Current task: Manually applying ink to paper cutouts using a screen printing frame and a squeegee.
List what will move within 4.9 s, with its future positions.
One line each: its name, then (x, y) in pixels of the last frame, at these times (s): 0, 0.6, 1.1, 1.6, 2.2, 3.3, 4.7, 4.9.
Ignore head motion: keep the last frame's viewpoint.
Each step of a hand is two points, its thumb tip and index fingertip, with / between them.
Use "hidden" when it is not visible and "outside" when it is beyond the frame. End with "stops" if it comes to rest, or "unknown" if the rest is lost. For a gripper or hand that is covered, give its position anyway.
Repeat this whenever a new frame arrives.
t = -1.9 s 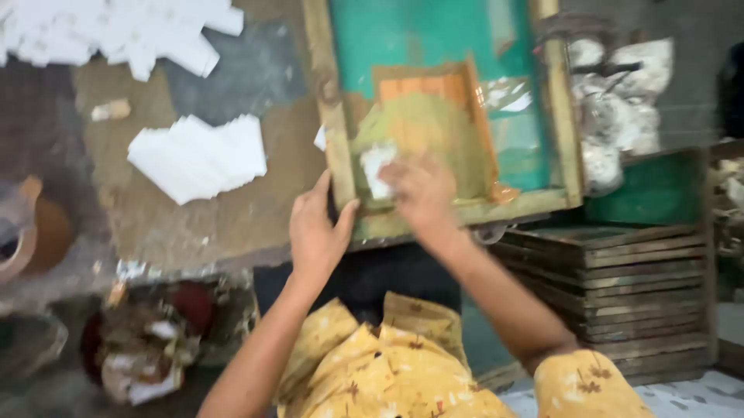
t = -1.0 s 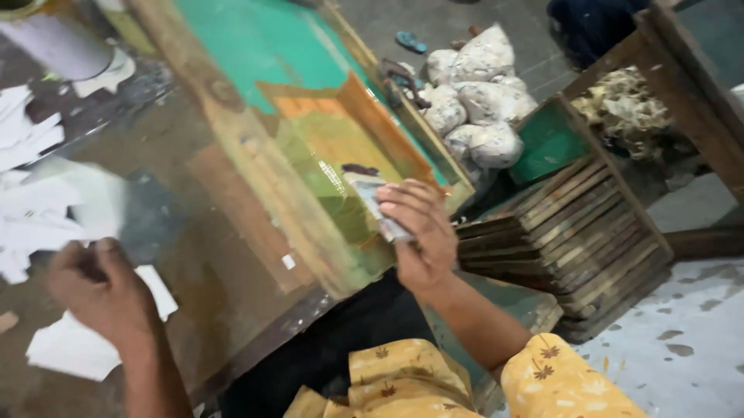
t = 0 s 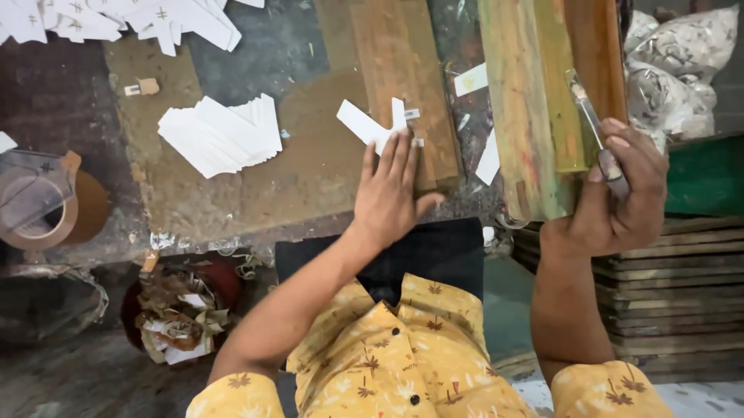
wooden screen printing frame with green mesh: (546, 75) (549, 92) (465, 81) (466, 78) (531, 75) (523, 78) (535, 32) (552, 54)
small white squeegee: (596, 134) (591, 137) (418, 180) (401, 173) (588, 143) (549, 125) (569, 132) (602, 120)
white V-shaped paper cutout: (375, 128) (375, 128) (336, 105) (336, 105) (303, 68) hidden hidden hidden
white V-shaped paper cutout: hidden hidden hidden hidden hidden (373, 119) (390, 140) (390, 140)
left hand: (441, 196)/(409, 139) (428, 196)/(406, 136) (375, 175)/(341, 150) (380, 187)/(340, 152) (304, 99)/(277, 79) (409, 181)/(388, 119) (356, 117)/(340, 98) (283, 48)/(271, 55)
right hand: (602, 166)/(618, 139) (599, 164)/(610, 138) (437, 196)/(419, 177) (421, 200)/(399, 179) (591, 171)/(598, 154) (556, 156)/(560, 135) (573, 159)/(583, 139) (604, 152)/(618, 133)

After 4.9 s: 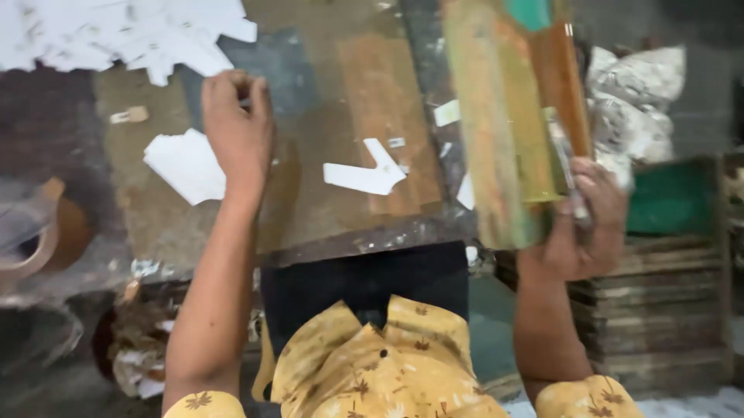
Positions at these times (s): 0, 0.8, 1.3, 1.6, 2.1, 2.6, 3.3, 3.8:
wooden screen printing frame with green mesh: (517, 104) (507, 99) (504, 85) (509, 72) (488, 72) (492, 80) (526, 86) (436, 116)
small white squeegee: (566, 165) (556, 161) (551, 155) (563, 156) (555, 161) (548, 166) (573, 136) (466, 174)
white V-shaped paper cutout: (370, 175) (206, 15) hidden hidden hidden hidden hidden hidden
white V-shaped paper cutout: hidden hidden (246, 144) (238, 141) (293, 160) (323, 158) (345, 152) (318, 156)
left hand: (267, 92)/(255, 98) (217, 55)/(180, 49) (273, 171)/(263, 155) (262, 154)/(255, 151) (359, 211)/(323, 166) (381, 210)/(354, 163) (396, 229)/(379, 172) (355, 205)/(337, 176)
right hand: (570, 194)/(581, 177) (551, 183)/(558, 185) (560, 179)/(568, 156) (573, 182)/(583, 158) (508, 163)/(523, 148) (571, 183)/(571, 157) (586, 176)/(594, 149) (464, 181)/(468, 161)

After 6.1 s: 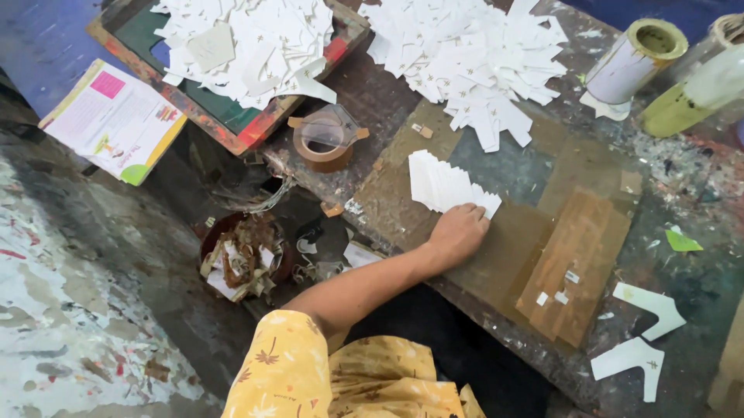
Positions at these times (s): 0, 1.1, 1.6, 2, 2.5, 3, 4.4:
wooden screen printing frame with green mesh: hidden outside (668, 307) (665, 310) (715, 331) outside (655, 312)
small white squeegee: hidden outside (569, 344) (561, 309) (712, 388) outside (569, 312)
white V-shaped paper cutout: (482, 202) (555, 269) (543, 243) (543, 243) (543, 243) hidden hidden
white V-shaped paper cutout: hidden hidden hidden hidden hidden (486, 206) (539, 246)
left hand: (478, 231)/(480, 225) (562, 358)/(572, 300) (538, 300)/(524, 263) (528, 307)/(522, 265) (556, 273)/(561, 242) (505, 263)/(495, 215) (527, 305)/(521, 267)

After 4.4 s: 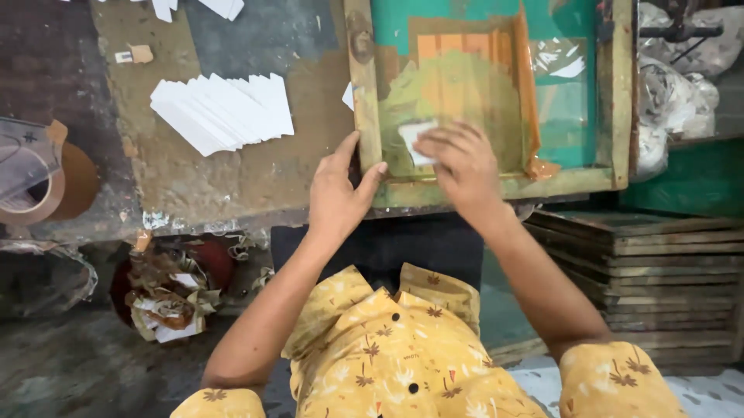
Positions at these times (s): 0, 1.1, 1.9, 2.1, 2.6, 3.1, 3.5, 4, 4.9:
wooden screen printing frame with green mesh: (488, 72) (596, 66) (611, 80) (608, 78) (601, 48) (438, 8) (486, 54) (494, 66) (591, 81)
small white squeegee: (418, 142) (657, 127) (669, 116) (666, 114) (652, 100) (439, 134) (428, 156) (416, 165) (641, 112)
white V-shaped paper cutout: (349, 96) (217, 23) hidden hidden hidden hidden hidden hidden hidden
white V-shaped paper cutout: hidden hidden (378, 98) (382, 106) (377, 96) (350, 87) (350, 87) (350, 87) hidden
left hand: (383, 167)/(353, 131) (280, 87)/(226, 61) (446, 174)/(419, 109) (445, 192)/(420, 127) (431, 178)/(412, 115) (379, 162)/(352, 111) (380, 162)/(345, 127) (387, 169)/(353, 132) (335, 169)/(282, 133)
right hand: (441, 165)/(422, 144) (652, 172)/(672, 147) (671, 164)/(693, 134) (667, 161)/(690, 130) (660, 149)/(678, 114) (463, 147)/(456, 129) (449, 169)/(428, 150) (439, 192)/(418, 174) (644, 168)/(624, 172)

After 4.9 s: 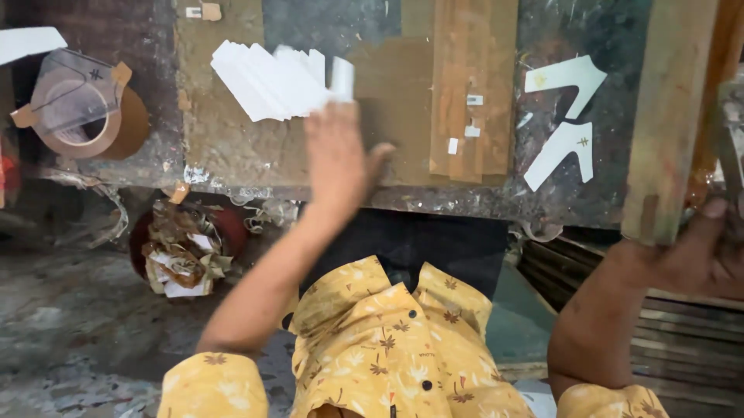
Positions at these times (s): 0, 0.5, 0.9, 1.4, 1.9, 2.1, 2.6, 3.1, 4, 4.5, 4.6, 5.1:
wooden screen printing frame with green mesh: (686, 104) (716, 120) (672, 102) (573, 88) (600, 73) (652, 86) (703, 94) (711, 105) (566, 79) (577, 79) (601, 76) (684, 95)
small white squeegee: (735, 145) outside (690, 154) (483, 140) (519, 155) (672, 159) outside outside (481, 155) (484, 161) (529, 152) (734, 170)
white V-shaped paper cutout: (320, 84) (442, 80) (467, 94) (442, 81) (442, 81) (442, 81) hidden hidden hidden hidden hidden hidden
white V-shaped paper cutout: hidden hidden hidden hidden hidden hidden (305, 77) (425, 84) (446, 75) (446, 75) (446, 75) (341, 7)
left hand: (391, 149)/(349, 103) (490, 165)/(477, 98) (492, 182)/(482, 110) (442, 165)/(415, 124) (473, 169)/(459, 110) (446, 110)/(435, 71) (368, 121)/(320, 79) (475, 159)/(459, 98) (439, 160)/(415, 119) (452, 161)/(428, 113) (470, 160)/(457, 109) (362, 62)/(331, 33)
right hand: (725, 203)/(700, 204) outside (679, 181)/(696, 167) (499, 167)/(485, 145) (535, 186)/(531, 164) (664, 181)/(680, 173) (742, 195)/outside outside (500, 180)/(485, 156) (503, 189)/(492, 166) (543, 181)/(539, 161) (723, 217)/outside

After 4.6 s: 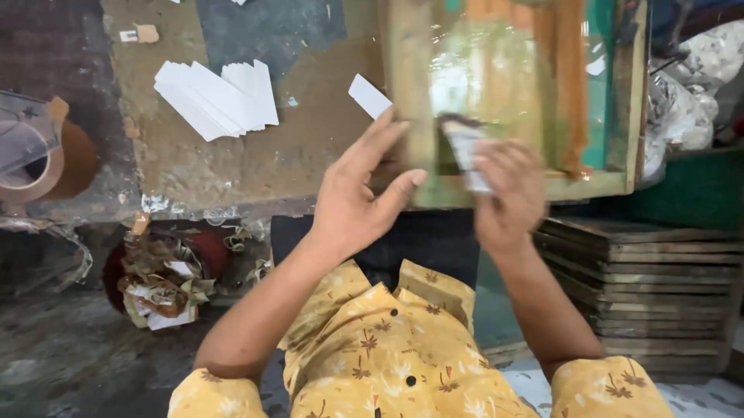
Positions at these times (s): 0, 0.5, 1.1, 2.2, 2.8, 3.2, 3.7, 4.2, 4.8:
wooden screen printing frame with green mesh: (517, 70) (590, 80) (616, 86) (496, 80) (534, 76) (588, 82) (601, 77) (608, 96) (499, 73)
small white squeegee: (467, 151) (645, 145) (670, 133) (424, 133) (528, 153) (632, 146) (640, 133) (643, 146) (432, 162)
white V-shaped paper cutout: (370, 96) (257, 37) (170, 13) stops
white V-shaped paper cutout: hidden hidden (377, 108) (371, 113) (371, 113) (239, 49) hidden hidden hidden
white V-shaped paper cutout: hidden hidden hidden hidden hidden hidden (358, 115) (399, 117) (362, 88)
left hand: (411, 168)/(390, 120) (293, 85)/(256, 62) (438, 172)/(411, 115) (392, 176)/(359, 137) (403, 150)/(393, 102) (280, 85)/(226, 60) (430, 183)/(395, 126) (451, 199)/(434, 136) (393, 168)/(359, 131)
right hand: (486, 176)/(477, 158) (644, 190)/(660, 164) (676, 174)/(686, 150) (443, 158)/(427, 142) (530, 174)/(534, 160) (629, 187)/(638, 172) (641, 178)/(660, 151) (647, 181)/(661, 162) (454, 183)/(437, 161)

